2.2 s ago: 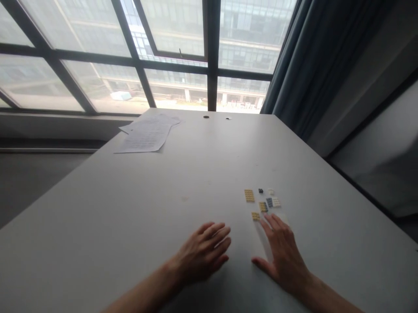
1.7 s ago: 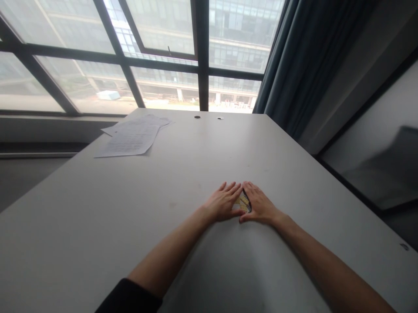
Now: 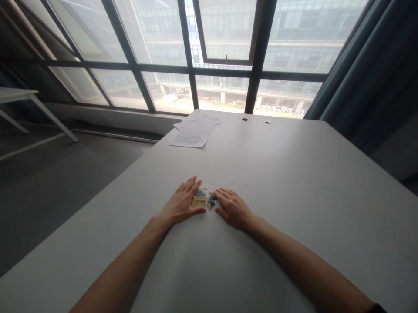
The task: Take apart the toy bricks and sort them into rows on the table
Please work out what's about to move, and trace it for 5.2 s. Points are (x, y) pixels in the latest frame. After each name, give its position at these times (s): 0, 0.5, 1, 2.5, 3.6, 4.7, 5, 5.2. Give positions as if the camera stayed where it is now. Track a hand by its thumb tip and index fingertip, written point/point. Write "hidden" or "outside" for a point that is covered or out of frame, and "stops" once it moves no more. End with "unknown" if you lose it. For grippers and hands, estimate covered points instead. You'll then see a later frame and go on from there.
pile of small toy bricks: (206, 198) (199, 189) (204, 193) (200, 192) (200, 192) (265, 192) (259, 195) (254, 193)
left hand: (205, 209)/(201, 181) (203, 197)/(199, 178) (204, 197)/(205, 182) unknown
right hand: (214, 209)/(212, 192) (207, 193)/(204, 182) (206, 199)/(207, 188) outside/(363, 201) (294, 303)/(277, 250) (253, 215)/(262, 186) (253, 209)/(260, 181) (249, 206)/(252, 180)

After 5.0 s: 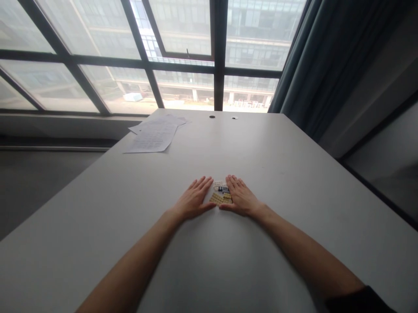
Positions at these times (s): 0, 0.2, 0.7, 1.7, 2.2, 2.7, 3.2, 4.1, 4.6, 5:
wide tan brick plate: hidden hidden hidden (213, 196) (213, 196) (213, 199) (212, 213) (218, 214) (210, 223) (211, 223)
left hand: (216, 202)/(215, 180) (215, 203)/(214, 184) (215, 200)/(213, 181) (207, 194)/(208, 184) (206, 193)/(208, 189) (209, 201)/(210, 200) (210, 207)/(209, 206) (213, 214)/(215, 209) (213, 214)/(211, 212) (213, 235)/(213, 212)
right hand: (219, 208)/(225, 179) (215, 206)/(218, 178) (215, 206)/(217, 180) (229, 201)/(230, 183) (234, 205)/(233, 195) (234, 204)/(232, 197) (214, 220)/(210, 225) (214, 226)/(219, 229) (211, 229)/(209, 231) (213, 226)/(215, 232)

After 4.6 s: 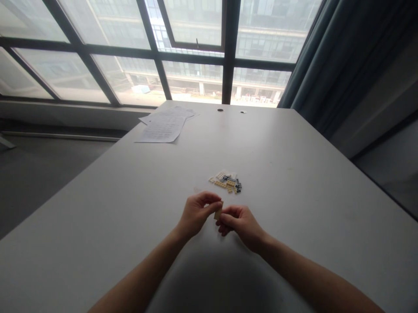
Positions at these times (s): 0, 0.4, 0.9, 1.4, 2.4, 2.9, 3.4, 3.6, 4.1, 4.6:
wide tan brick plate: (218, 212) (219, 212) (200, 207) stops
left hand: (221, 203)/(219, 202) (220, 223)/(221, 202) (200, 215)/(202, 201) (197, 214)/(200, 198) (219, 207)/(217, 189) (221, 209)/(219, 194) (219, 211)/(217, 195) (207, 214)/(205, 194) (199, 218)/(202, 210) (200, 215)/(205, 211)
right hand: (219, 217)/(217, 220) (221, 215)/(222, 221) (227, 209)/(225, 208) (227, 189)/(223, 186) (218, 199)/(220, 195) (219, 207)/(219, 209) (218, 212)/(215, 193) (216, 212)/(212, 194) (217, 210)/(210, 199) (213, 212)/(211, 200)

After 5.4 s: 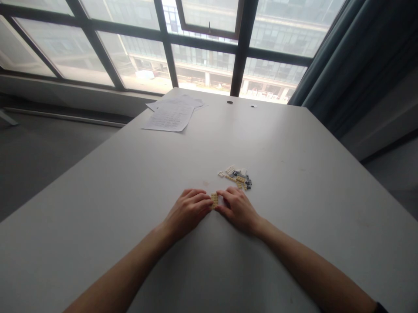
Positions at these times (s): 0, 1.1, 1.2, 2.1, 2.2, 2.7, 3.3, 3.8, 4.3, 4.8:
long narrow tan brick: hidden (226, 191) (228, 192) (227, 203) (226, 203) (221, 201) stops
left hand: (211, 208)/(214, 206) (224, 201)/(223, 184) (228, 200)/(227, 186) (227, 197)/(221, 194) (226, 196)/(220, 195) (210, 213)/(215, 204) (212, 217)/(218, 207) (210, 212)/(216, 202) (209, 207)/(213, 200) (209, 207)/(213, 201)
right hand: (216, 207)/(216, 193) (227, 193)/(227, 197) (228, 196)/(230, 199) (225, 214)/(225, 191) (226, 214)/(223, 192) (220, 210)/(221, 192) (218, 210)/(220, 194) (227, 198)/(228, 186) (247, 186)/(243, 183) (247, 184)/(243, 179)

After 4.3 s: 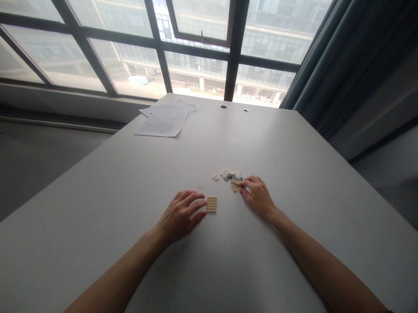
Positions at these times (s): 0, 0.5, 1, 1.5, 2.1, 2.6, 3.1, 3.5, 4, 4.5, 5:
small tan brick plate: (234, 189) (234, 189) (234, 189) (234, 189) (234, 189) (234, 189) (234, 189) (234, 189) (234, 188) (230, 199) (237, 199)
left hand: (203, 211)/(208, 205) (203, 212)/(208, 205) (203, 212)/(208, 205) (203, 212)/(208, 206) (203, 211)/(207, 206) (203, 212)/(207, 205) (203, 211)/(208, 205) (203, 211)/(208, 205) (203, 211)/(208, 205) (210, 207)/(214, 200) (232, 203)/(233, 200)
right hand: (242, 189)/(237, 186) (241, 187)/(237, 182) (239, 184)/(239, 184) (229, 178)/(232, 172) (237, 174)/(238, 168) (250, 176)/(245, 174) (243, 192)/(239, 187) (241, 193)/(238, 187) (235, 192)/(232, 187) (232, 199)/(228, 198) (242, 197)/(236, 202)

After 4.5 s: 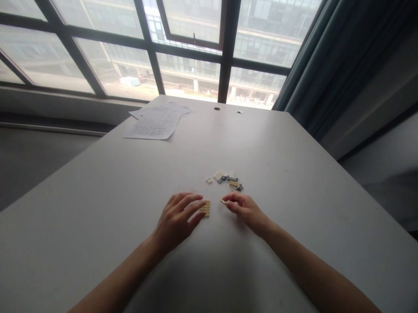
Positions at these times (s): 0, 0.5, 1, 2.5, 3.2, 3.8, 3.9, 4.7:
left hand: (203, 212)/(207, 204) (225, 207)/(226, 203) (225, 211)/(228, 205) (227, 210)/(226, 205) (217, 208)/(217, 202) stops
right hand: (225, 203)/(222, 201) (235, 200)/(229, 205) (227, 210)/(226, 206) (226, 211)/(227, 211) (233, 204)/(232, 202) (237, 195)/(231, 187) (236, 195)/(231, 189) (235, 193)/(232, 191)

